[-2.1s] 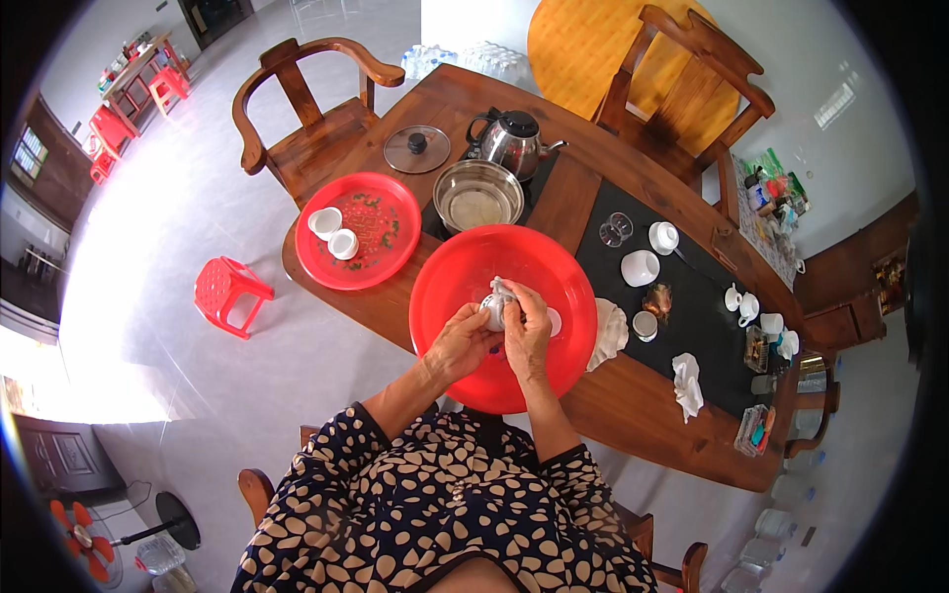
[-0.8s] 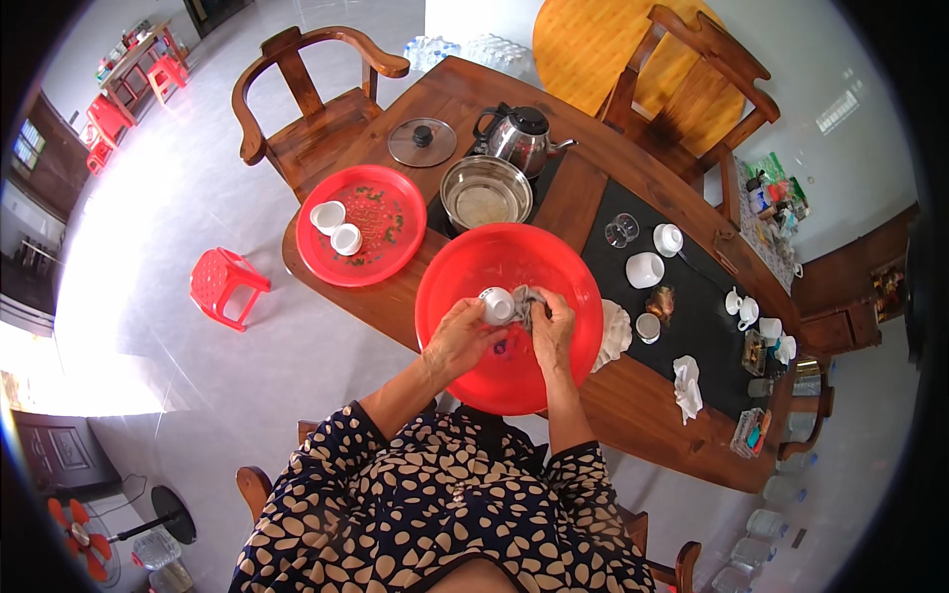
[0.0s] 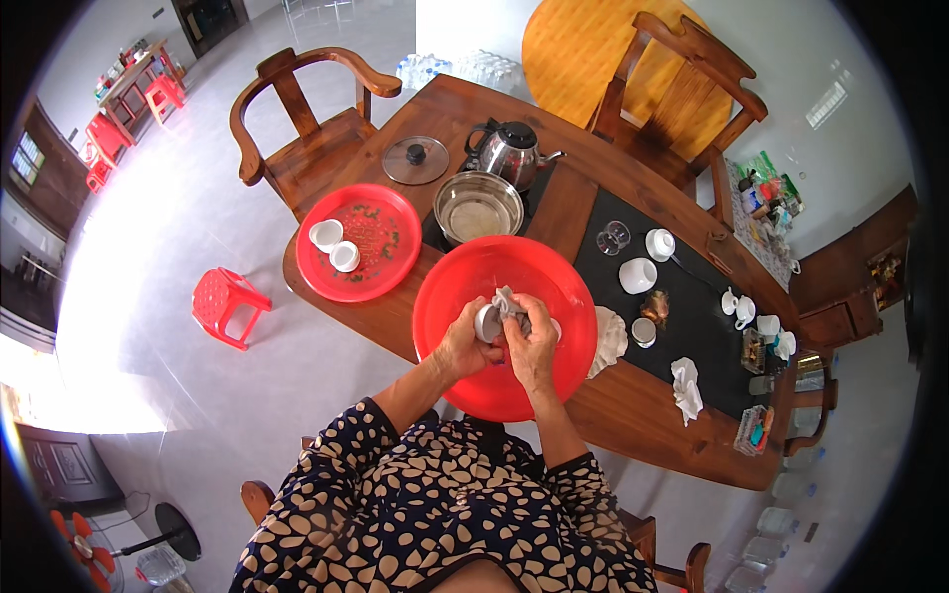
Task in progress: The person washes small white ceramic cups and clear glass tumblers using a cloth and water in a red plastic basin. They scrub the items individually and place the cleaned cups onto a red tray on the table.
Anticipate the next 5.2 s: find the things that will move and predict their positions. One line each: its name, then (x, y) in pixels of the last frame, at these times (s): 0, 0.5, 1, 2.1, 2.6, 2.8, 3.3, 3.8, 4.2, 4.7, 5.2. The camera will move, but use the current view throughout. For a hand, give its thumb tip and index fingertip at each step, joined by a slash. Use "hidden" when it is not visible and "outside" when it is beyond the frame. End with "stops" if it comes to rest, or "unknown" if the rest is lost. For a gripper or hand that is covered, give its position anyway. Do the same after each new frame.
grey wash cloth: (509, 305) (484, 333) (506, 319) (539, 353) (516, 357) (517, 360) (514, 361) (527, 366) (534, 333) (487, 351) (508, 352)
small white ceramic cup: (488, 322) (480, 327) (479, 334) (523, 336) (454, 293) (387, 259) (347, 257) (344, 249) stops
small white ceramic cup: (556, 329) (556, 329) (556, 329) (556, 329) (556, 329) (556, 329) (556, 329) (556, 329) (518, 339) (467, 351) (487, 337)
left hand: (480, 297)/(500, 307) (483, 297)/(495, 317) (478, 302)/(490, 325) (524, 352)/(530, 317) (451, 290)/(451, 275) (379, 253)/(384, 242) (341, 250)/(335, 236) (472, 321)/(475, 310) (509, 349)/(513, 346) (471, 335)/(479, 339) (480, 306)/(489, 334)
right hand: (511, 318)/(514, 296) (492, 339)/(484, 317) (511, 322)/(506, 309) (526, 355)/(529, 345) (524, 364)/(522, 352) (528, 367)/(527, 355) (519, 368)/(522, 355) (531, 369)/(531, 363) (527, 343)/(535, 337) (475, 353)/(473, 350) (515, 356)/(515, 343)

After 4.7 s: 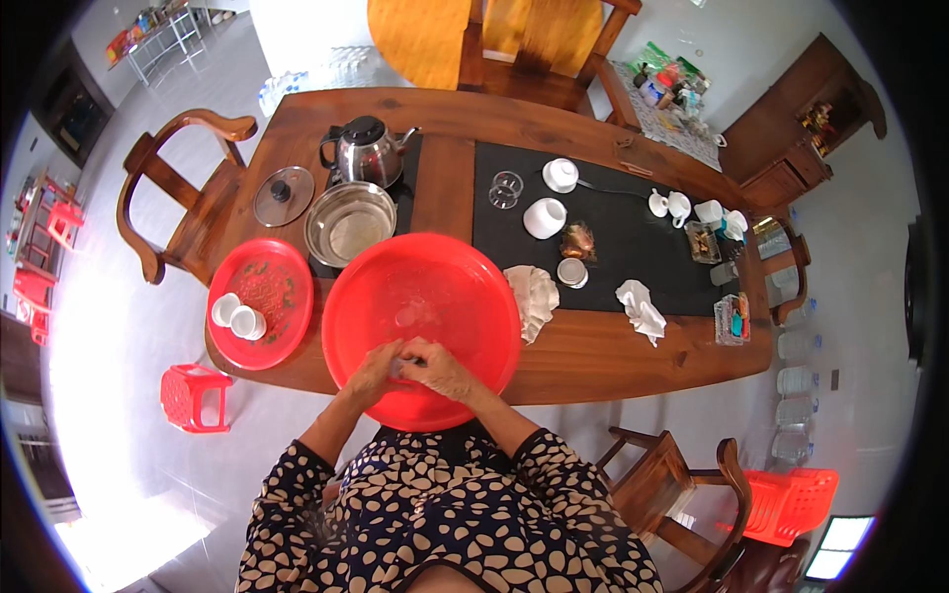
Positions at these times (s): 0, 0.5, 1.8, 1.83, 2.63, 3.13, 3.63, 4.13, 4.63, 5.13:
grey wash cloth: (414, 360) (440, 347) (456, 319) (458, 316) (406, 299) (407, 336) (440, 352) (410, 305) (417, 342) (427, 351)
small white ceramic cup: (396, 368) (404, 349) (391, 332) (392, 331) (404, 326) (404, 322) (392, 327) (410, 333) (411, 335) (389, 320)
left hand: (396, 347)/(408, 345) (390, 319)/(412, 340) (383, 310)/(396, 321) (385, 312)/(397, 321) (410, 310)/(424, 308) (394, 312)/(408, 316) (375, 311)/(390, 296) (388, 310)/(419, 302) (392, 314)/(423, 306) (395, 333)/(392, 292)
right hand: (403, 368)/(400, 365) (448, 349)/(443, 336) (459, 324)/(458, 314) (460, 329)/(459, 319) (410, 305)/(400, 293) (419, 351)/(413, 334) (444, 359)/(432, 338) (418, 319)/(410, 302) (420, 350)/(412, 338) (437, 357)/(425, 342)

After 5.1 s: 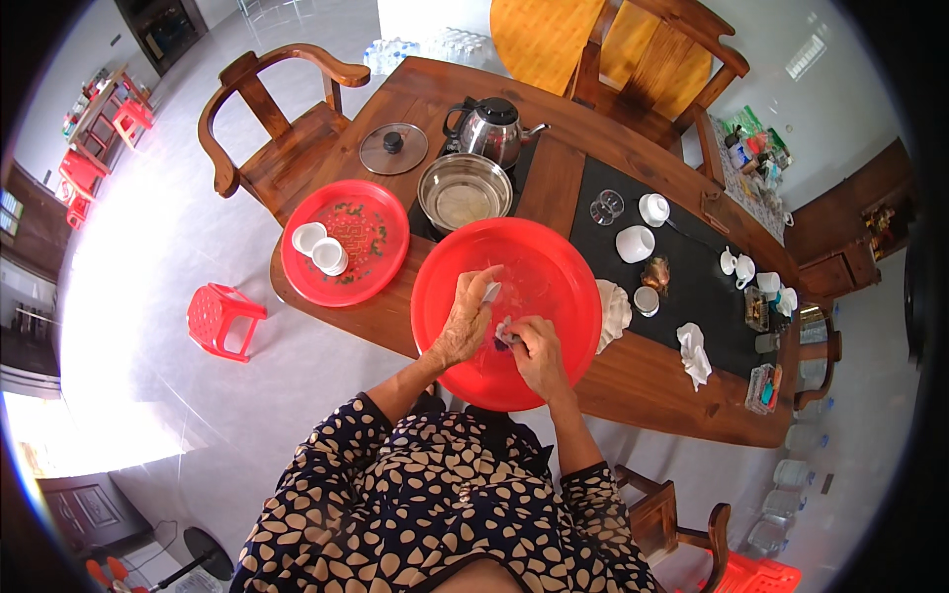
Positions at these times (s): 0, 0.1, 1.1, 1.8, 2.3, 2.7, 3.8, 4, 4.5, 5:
grey wash cloth: (507, 334) (515, 340) (524, 343) (524, 343) (524, 343) (522, 336) (518, 314) (502, 302) (500, 311) (506, 349)
small white ceramic cup: (488, 292) (487, 294) (392, 273) (364, 284) (343, 294) (337, 286) stops
left hand: (486, 307)/(496, 267) (484, 315)/(492, 265) (376, 302)/(359, 289) (325, 260)/(319, 267) (311, 257)/(314, 261) (298, 257)/(277, 247) (510, 319)/(500, 293) (507, 316)/(494, 293) (508, 328)/(497, 304) (485, 289)/(493, 277)
right hand: (516, 342)/(511, 324) (521, 346)/(523, 314) (396, 292)/(396, 249) (367, 301)/(366, 256) (341, 311)/(351, 269) (481, 314)/(490, 293) (518, 329)/(520, 302) (506, 308)/(501, 289) (504, 306)/(505, 287) (520, 332)/(522, 320)

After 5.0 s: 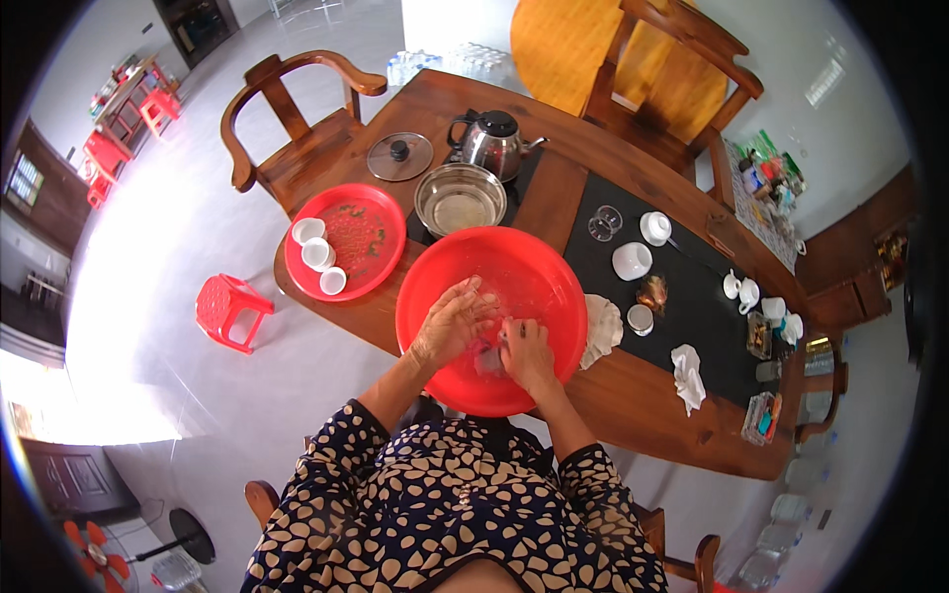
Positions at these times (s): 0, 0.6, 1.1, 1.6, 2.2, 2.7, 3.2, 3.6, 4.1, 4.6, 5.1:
grey wash cloth: (491, 356) (486, 304) (492, 312) (504, 348) (487, 298) (508, 319) (507, 334) (506, 335) (526, 321) (526, 346) (523, 338)
clear glass tumbler: (483, 308) (482, 301) (477, 306) (461, 302) (484, 303) (497, 306) (505, 314) (506, 309) (453, 262) (383, 214) (366, 206)
left hand: (470, 293)/(479, 282) (475, 278)/(491, 287) (489, 296)/(491, 292) (452, 288)/(462, 284) (474, 285)/(503, 294) (512, 325)/(502, 289) (521, 325)/(502, 284) (522, 331)/(514, 288) (476, 287)/(456, 246) (400, 221)/(371, 207) (393, 223)/(360, 203)
right hand: (507, 341)/(511, 329) (491, 312)/(487, 292) (504, 324)/(490, 299) (515, 351)/(507, 336) (496, 307)/(494, 284) (511, 332)/(513, 322) (513, 336)/(514, 315) (513, 336)/(519, 313) (535, 330)/(544, 308) (529, 354)/(535, 332) (526, 351)/(528, 328)

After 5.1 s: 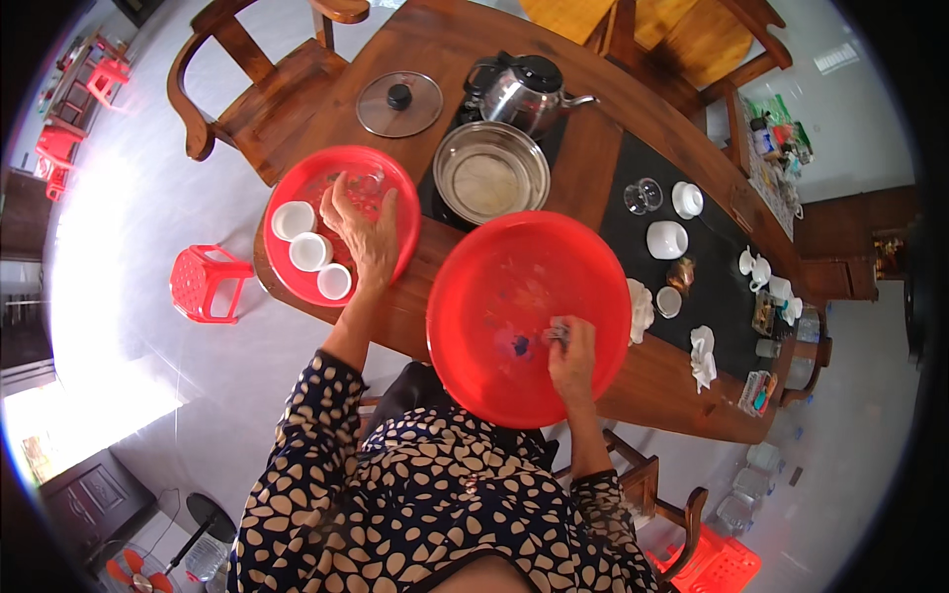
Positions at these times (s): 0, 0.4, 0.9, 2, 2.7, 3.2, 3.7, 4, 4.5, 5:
grey wash cloth: (558, 332) (546, 334) (542, 333) (535, 313) (535, 298) (523, 323) (557, 328) (534, 337) (527, 339) (518, 334)
clear glass tumbler: hidden hidden (512, 335) (515, 320) (519, 297) (511, 314) (508, 314) (519, 322) (513, 329) (506, 326)
left hand: (400, 200)/(355, 179) (498, 383)/(505, 346) (520, 315)/(531, 316) (508, 314)/(518, 306) (505, 277)/(541, 285) (492, 293)/(519, 298) (479, 290)/(512, 298) (496, 294)/(520, 310) (503, 295)/(513, 307) (498, 300)/(495, 307)
right hand: (558, 343)/(562, 320) (554, 343)/(546, 327) (551, 349)/(552, 333) (535, 311)/(537, 294) (539, 310)/(543, 288) (523, 320)/(526, 303) (560, 336)/(563, 313) (548, 348)/(539, 331) (531, 339)/(534, 322) (523, 339)/(526, 320)

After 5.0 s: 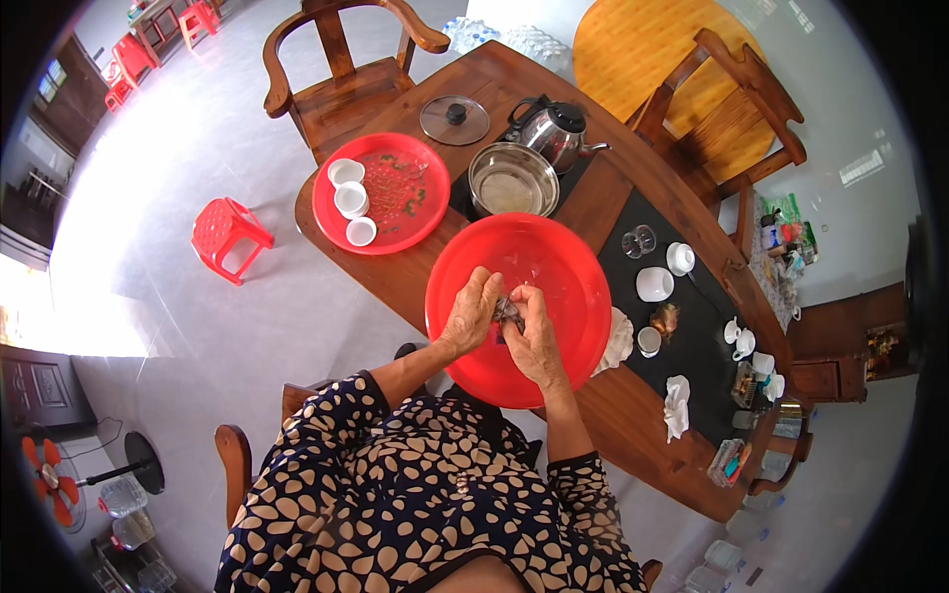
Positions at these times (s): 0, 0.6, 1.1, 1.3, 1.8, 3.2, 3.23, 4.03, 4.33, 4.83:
grey wash cloth: (507, 310) (498, 327) (512, 328) (518, 320) (536, 315) (530, 329) (529, 328) (528, 319) (518, 313) (513, 341)
clear glass tumbler: (498, 305) (480, 301) (493, 323) (503, 321) (513, 326) (505, 321) (504, 322) (503, 325) (500, 324) (482, 312)
left hand: (497, 277)/(493, 290) (467, 274)/(471, 291) (484, 293)/(491, 310) (489, 293)/(498, 314) (502, 295)/(501, 310) (507, 315)/(519, 310) (505, 317)/(516, 311) (511, 327)/(507, 319) (503, 323)/(502, 314) (492, 306)/(487, 295)
right hand: (511, 318)/(517, 297) (500, 341)/(498, 320) (517, 335)/(520, 308) (523, 325)/(525, 308) (539, 313)/(549, 304) (526, 338)/(541, 314) (527, 338)/(541, 314) (533, 329)/(532, 310) (523, 319)/(518, 304) (517, 342)/(512, 324)

